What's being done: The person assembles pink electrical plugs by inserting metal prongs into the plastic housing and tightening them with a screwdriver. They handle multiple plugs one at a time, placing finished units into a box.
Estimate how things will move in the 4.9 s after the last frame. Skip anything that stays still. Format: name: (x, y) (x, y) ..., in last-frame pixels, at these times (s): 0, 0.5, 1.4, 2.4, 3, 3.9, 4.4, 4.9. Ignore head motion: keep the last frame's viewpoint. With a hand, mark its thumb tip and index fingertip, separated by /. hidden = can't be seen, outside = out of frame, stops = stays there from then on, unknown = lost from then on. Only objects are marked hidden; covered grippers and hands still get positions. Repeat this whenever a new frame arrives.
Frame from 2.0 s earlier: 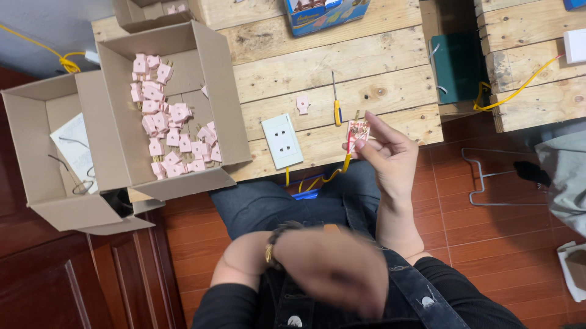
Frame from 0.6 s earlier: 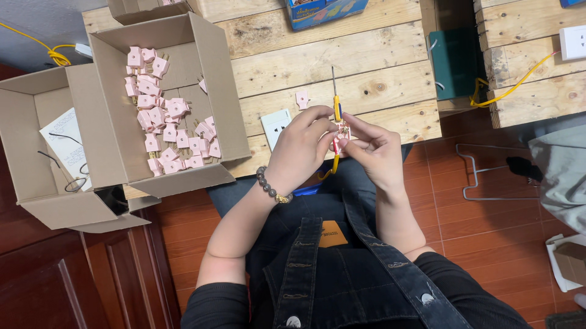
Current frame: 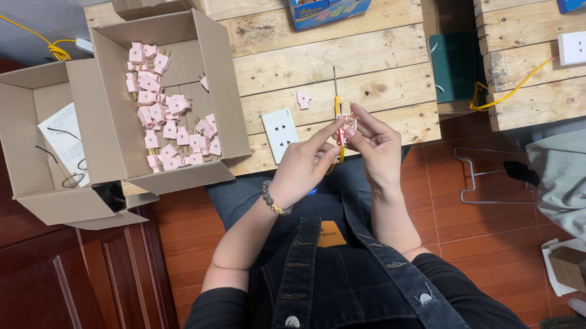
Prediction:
pink plug body with metal prongs: (346, 129) (346, 131) (338, 137) (341, 138) (339, 143) (346, 129) (373, 113) (356, 112)
pink plug cover: (303, 100) (303, 100) (303, 100) (303, 100) (303, 100) (303, 100) (304, 100) (323, 94)
yellow power cord: (341, 158) (340, 165) (334, 162) (337, 165) (334, 168) (339, 158) (347, 148) (345, 144)
left hand: (335, 149)/(342, 119) (339, 149)/(342, 118) (331, 134)/(330, 131) (340, 139)/(336, 142) (330, 140)/(339, 135) (345, 138)/(339, 106) (298, 110)/(303, 87) (324, 112)/(323, 80)
right hand: (347, 129)/(356, 105) (345, 129)/(353, 106) (345, 131)/(347, 115) (348, 136)/(347, 119) (341, 139)/(344, 121) (351, 127)/(357, 109) (379, 108)/(383, 96) (361, 108)/(364, 95)

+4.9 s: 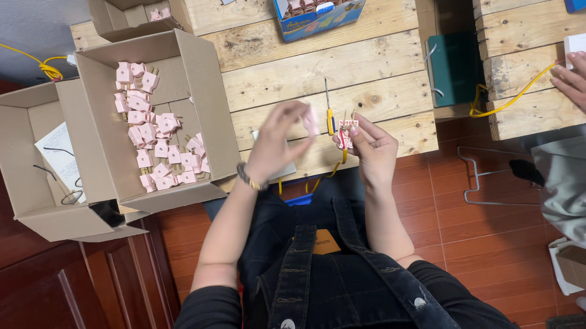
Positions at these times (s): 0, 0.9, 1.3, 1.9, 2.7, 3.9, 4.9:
pink plug body with metal prongs: (347, 133) (336, 149) (339, 148) (333, 174) (334, 167) (359, 145) (341, 172)
pink plug cover: (309, 121) (329, 153) (334, 152) (331, 183) (333, 177) (352, 149) (338, 184)
yellow power cord: (337, 165) (328, 175) (325, 178) (305, 186) (275, 198) (345, 179) (325, 200)
left hand: (312, 136)/(310, 105) (331, 164)/(332, 145) (331, 167)/(338, 153) (327, 186)/(335, 161) (334, 187)/(330, 150) (340, 195)/(342, 186) (332, 180)/(342, 150)
right hand: (352, 129)/(356, 114) (344, 144)/(343, 127) (333, 157)/(342, 131) (330, 184)/(338, 163) (333, 175)/(336, 150) (365, 147)/(345, 140) (348, 176)/(345, 155)

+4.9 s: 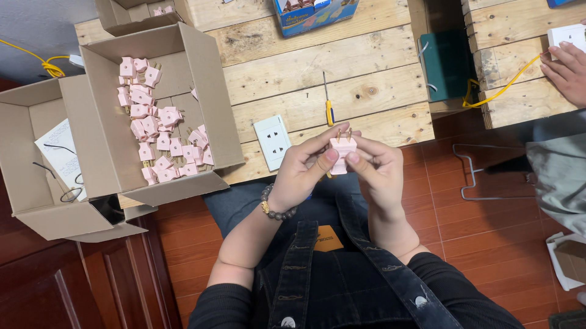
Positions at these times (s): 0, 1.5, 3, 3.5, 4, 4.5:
pink plug body with metal prongs: (343, 146) (345, 136) (382, 112) (348, 120) (345, 127) (346, 145)
pink plug cover: (342, 154) (341, 141) (381, 114) (347, 123) (344, 131) (344, 149)
yellow power cord: (329, 175) (326, 171) (346, 148) (329, 159) (327, 162) hidden
left hand: (336, 151)/(345, 121) (338, 156)/(343, 137) (334, 100)/(331, 88) (344, 134)/(343, 127) (346, 141)/(339, 120) (359, 81)/(360, 79)
right hand: (350, 152)/(346, 133) (349, 147)/(353, 124) (388, 115)/(387, 105) (349, 129)/(354, 116) (343, 143)/(351, 121) (343, 156)/(351, 135)

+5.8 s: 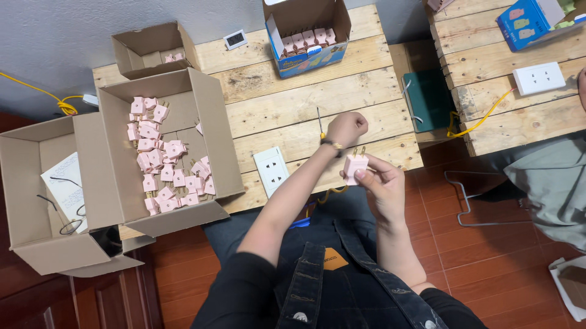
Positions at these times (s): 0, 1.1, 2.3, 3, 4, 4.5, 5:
pink plug body with metal prongs: (356, 166) (302, 161) (338, 144) (331, 151) (330, 144) stops
pink plug cover: (355, 169) (302, 164) (337, 147) (329, 155) (327, 148) stops
yellow-handled screwdriver: (322, 133) (322, 133) (288, 193) (300, 205) (301, 191) (294, 185) (290, 190)
yellow power cord: (333, 190) hidden (315, 183) (315, 181) (320, 175) (318, 186) (320, 188)
left hand: (369, 127)/(365, 128) (294, 175)/(288, 161) (289, 206)/(285, 190) (302, 220)/(295, 206) (303, 205)/(316, 189) (294, 196)/(294, 183) (283, 192)/(281, 166)
right hand: (353, 171)/(356, 154) (304, 166)/(308, 150) (343, 146)/(342, 141) (327, 156)/(333, 149) (325, 151)/(334, 145) stops

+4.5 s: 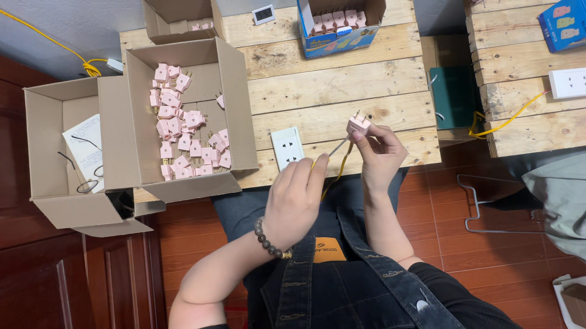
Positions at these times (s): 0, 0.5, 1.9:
yellow-handled screwdriver: (326, 157) (323, 161) (315, 164)
left hand: (323, 170)/(325, 156) (313, 164)/(315, 138) (346, 173)/(333, 137)

